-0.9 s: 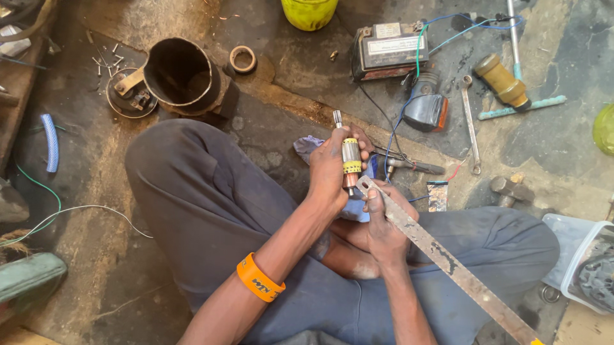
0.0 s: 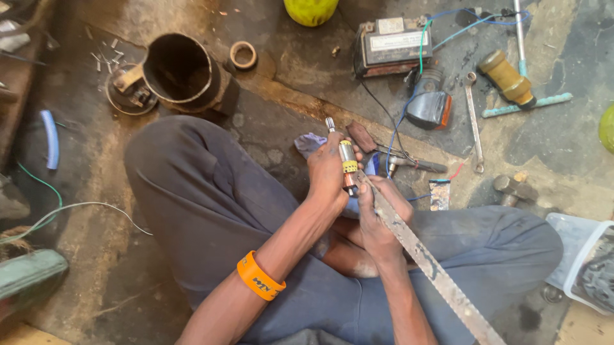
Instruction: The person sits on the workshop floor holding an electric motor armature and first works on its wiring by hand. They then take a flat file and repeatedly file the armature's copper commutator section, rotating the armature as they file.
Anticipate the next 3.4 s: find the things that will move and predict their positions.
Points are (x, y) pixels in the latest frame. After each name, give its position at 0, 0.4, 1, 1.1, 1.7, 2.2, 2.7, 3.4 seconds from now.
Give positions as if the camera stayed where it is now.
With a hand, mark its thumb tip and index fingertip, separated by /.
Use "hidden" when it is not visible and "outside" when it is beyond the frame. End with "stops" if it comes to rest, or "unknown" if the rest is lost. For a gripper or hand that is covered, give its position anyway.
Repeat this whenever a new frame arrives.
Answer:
long flat metal file blade: (432, 267) (431, 268) (453, 263) (454, 268) (447, 271) (431, 268) (459, 263) (446, 271)
left hand: (341, 135)/(350, 143) (341, 134)/(351, 143) (339, 127)/(348, 133) (346, 128)/(355, 133) (348, 130)/(356, 137) (343, 133)/(352, 140) (342, 129)/(352, 135) (352, 129)/(360, 135)
right hand: (363, 184)/(362, 181) (365, 186)/(364, 179) (375, 189)/(366, 183) (377, 188)/(371, 182) (370, 187)/(367, 183) (365, 185)/(363, 182) (370, 187)/(365, 188) (371, 190)/(368, 191)

